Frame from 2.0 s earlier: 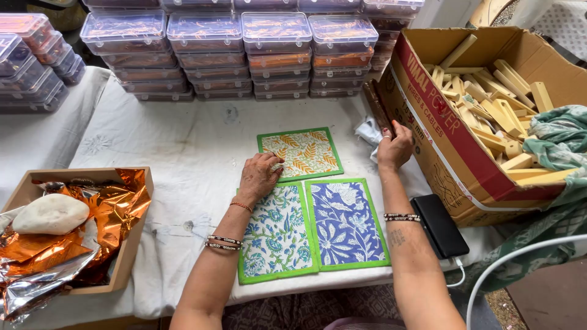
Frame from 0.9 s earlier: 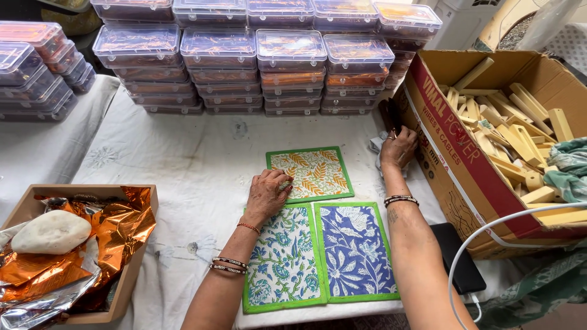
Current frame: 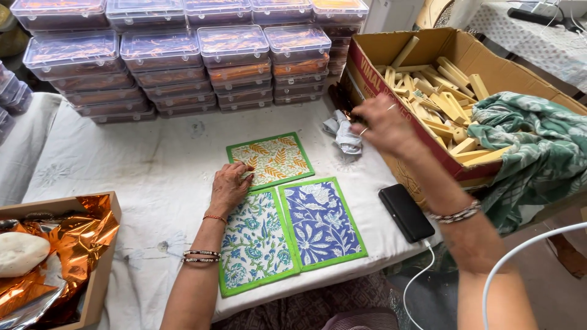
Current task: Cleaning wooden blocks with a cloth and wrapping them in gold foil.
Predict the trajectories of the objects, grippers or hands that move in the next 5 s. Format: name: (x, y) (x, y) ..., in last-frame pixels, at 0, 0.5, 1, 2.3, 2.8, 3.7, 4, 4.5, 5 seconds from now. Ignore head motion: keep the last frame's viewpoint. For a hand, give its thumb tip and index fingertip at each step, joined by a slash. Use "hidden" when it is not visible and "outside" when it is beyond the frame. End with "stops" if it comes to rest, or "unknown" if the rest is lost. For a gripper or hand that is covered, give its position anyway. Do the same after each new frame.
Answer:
pale slotted wooden block: hidden hidden hidden hidden hidden (451, 105) (448, 109) (459, 66) (379, 63)
pale slotted wooden block: hidden hidden hidden hidden hidden (460, 99) (456, 105) (471, 61) (390, 51)
left hand: (252, 177)/(252, 171) (251, 177)/(250, 170) (251, 177)/(250, 170) (253, 177)/(251, 170) (253, 177)/(251, 170) (253, 175)/(251, 168) (253, 175)/(251, 168) (254, 174)/(254, 166) (253, 174)/(250, 158)
right hand: (349, 131)/(353, 111) (411, 98)/(412, 79) (425, 101)/(417, 94) (464, 88)/(463, 87) (467, 105)/(475, 104) (440, 115)/(464, 109) (439, 119)/(463, 115) (458, 87)/(482, 74) (391, 96)/(403, 67)

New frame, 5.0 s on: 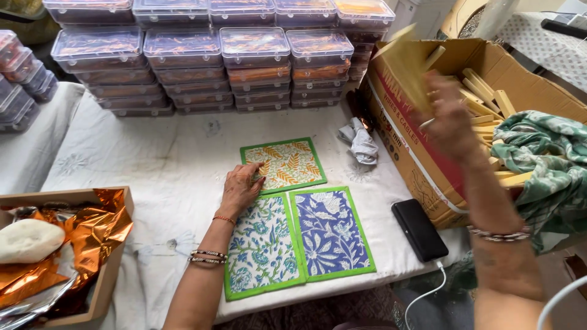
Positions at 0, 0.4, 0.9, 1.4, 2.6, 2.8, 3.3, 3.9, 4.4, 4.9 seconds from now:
white cleaning cloth: (360, 142) (360, 142) (360, 142) (348, 131) (305, 155) (306, 156) (282, 174) (272, 182) (316, 156) (292, 160)
pale slotted wooden block: (400, 75) (281, 173) (286, 179) (286, 179) (285, 180) (284, 180) (275, 186) (297, 171) (288, 172) (285, 178)
pale slotted wooden block: (412, 64) (258, 180) (266, 172) (269, 168) (277, 177) (276, 178) (263, 183) (281, 173) (274, 178) (274, 178)
left hand: (264, 178)/(262, 163) (254, 166)/(250, 151) (276, 187)/(266, 162) (277, 180)/(265, 155) (268, 187)/(263, 160) (276, 188)/(262, 158) (283, 195)/(257, 151) (281, 190)/(257, 151) (269, 177)/(264, 174) (269, 171)/(267, 175)
right hand: (410, 109)/(424, 81) (299, 184)/(294, 158) (324, 152)/(331, 135) (350, 148)/(350, 137) (305, 158)/(312, 136) (304, 157)/(316, 137) (291, 177)/(284, 166) (279, 185)/(266, 174) (328, 164)/(322, 144) (305, 164)/(300, 151)

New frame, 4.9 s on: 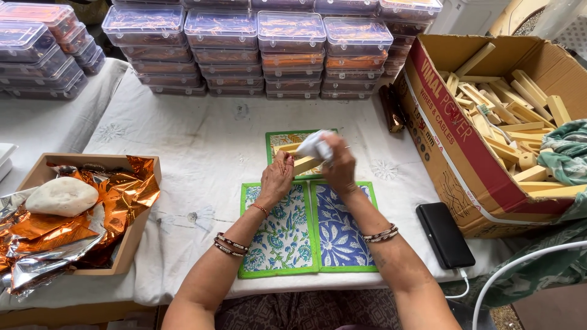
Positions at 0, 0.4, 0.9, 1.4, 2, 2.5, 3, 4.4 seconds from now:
white cleaning cloth: (316, 146) (323, 149) (291, 162) (332, 137) (348, 136) (303, 154) (349, 138) (295, 162)
pale slotted wooden block: (306, 164) (307, 165) (307, 143) (302, 146) (316, 152) (299, 148) (313, 157) (321, 155)
left hand: (291, 155)/(288, 160) (294, 157)/(292, 169) (278, 150)/(290, 157) (279, 149)/(292, 160) (308, 167)/(311, 164) (276, 148)/(297, 157) (299, 157)/(308, 164) (295, 170)/(287, 166)
right hand: (328, 151)/(324, 137) (328, 153)/(327, 141) (297, 172)/(284, 159) (337, 141)/(340, 132) (347, 147)/(349, 127) (313, 160)/(308, 146) (348, 140)/(354, 128) (299, 169)/(291, 155)

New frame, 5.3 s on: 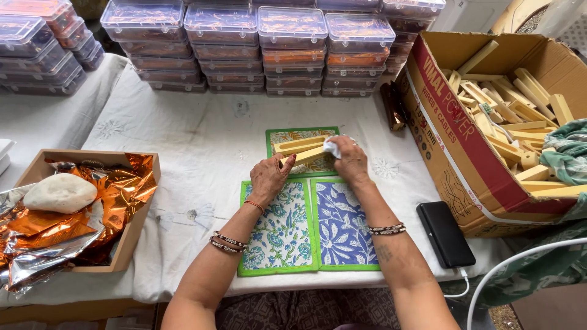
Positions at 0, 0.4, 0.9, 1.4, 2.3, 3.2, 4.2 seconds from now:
white cleaning cloth: (332, 148) (315, 144) (339, 144) (318, 151) (347, 136) (336, 138) (326, 143)
pale slotted wooden block: (306, 156) (295, 162) (303, 154) (294, 158) (310, 153) (318, 169) (318, 169)
pale slotted wooden block: (301, 144) (301, 144) (301, 144) (301, 144) (301, 144) (314, 151) (308, 157)
left hand: (295, 156)/(285, 165) (298, 168)/(293, 155) (298, 166)/(287, 154) (300, 165)/(288, 158) (300, 159)/(289, 151) (294, 158)/(292, 140) (297, 167)/(291, 140)
right hand: (341, 153)/(329, 142) (314, 155)/(311, 138) (349, 149)/(340, 133) (322, 158)/(313, 144) (345, 143)/(348, 126) (338, 149)/(336, 128) (329, 154)/(324, 134)

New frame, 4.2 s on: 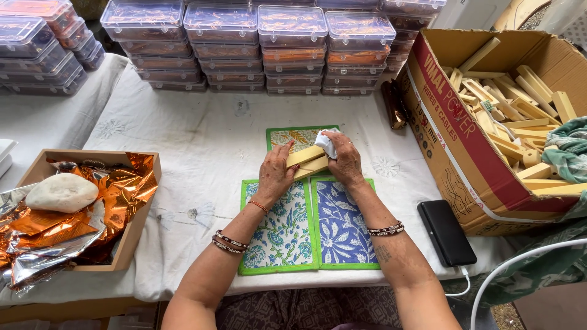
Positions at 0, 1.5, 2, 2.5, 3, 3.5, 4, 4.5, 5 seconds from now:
white cleaning cloth: (326, 142) (335, 153) (332, 150) (296, 159) (352, 140) (322, 134) (307, 164) (310, 162) (336, 148)
pale slotted wooden block: (305, 155) (321, 147) (310, 146) (320, 136) (321, 146) (310, 123) (296, 166) (294, 168) (310, 163)
left hand: (297, 167)/(291, 139) (319, 177)/(307, 143) (312, 172)/(313, 163) (314, 178)/(311, 166) (321, 170)/(316, 159) (316, 168)/(298, 138) (299, 174)/(294, 137) (303, 175)/(287, 139) (307, 174)/(295, 168)
right hand: (329, 153)/(324, 133) (331, 139)/(327, 133) (330, 138)/(330, 131) (292, 168)/(292, 155) (369, 128)/(362, 131) (312, 147)/(322, 129) (312, 171)/(301, 153) (315, 166)/(309, 155) (343, 148)/(339, 137)

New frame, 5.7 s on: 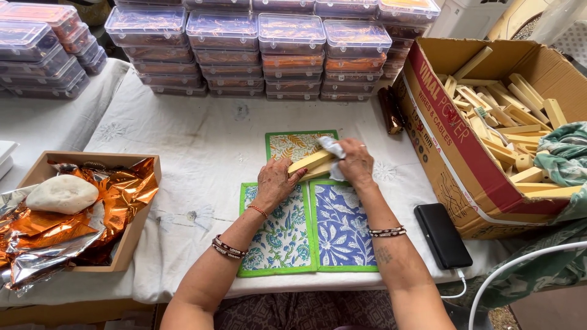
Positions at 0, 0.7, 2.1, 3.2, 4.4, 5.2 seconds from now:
white cleaning cloth: (333, 153) (338, 139) (312, 149) (336, 140) (324, 154) (321, 141)
pale slotted wooden block: (309, 161) (318, 151) (302, 158) (307, 144) (316, 149) (305, 165)
left hand: (307, 172)/(291, 173) (301, 159)/(296, 172) (306, 169)/(301, 156) (295, 152)/(300, 147) (311, 168)/(308, 151) (296, 157)/(304, 167)
right hand: (340, 155)/(336, 147) (346, 141)/(343, 129) (314, 153)/(318, 138) (340, 139)/(342, 131) (322, 146)/(319, 142) (320, 146)/(325, 134)

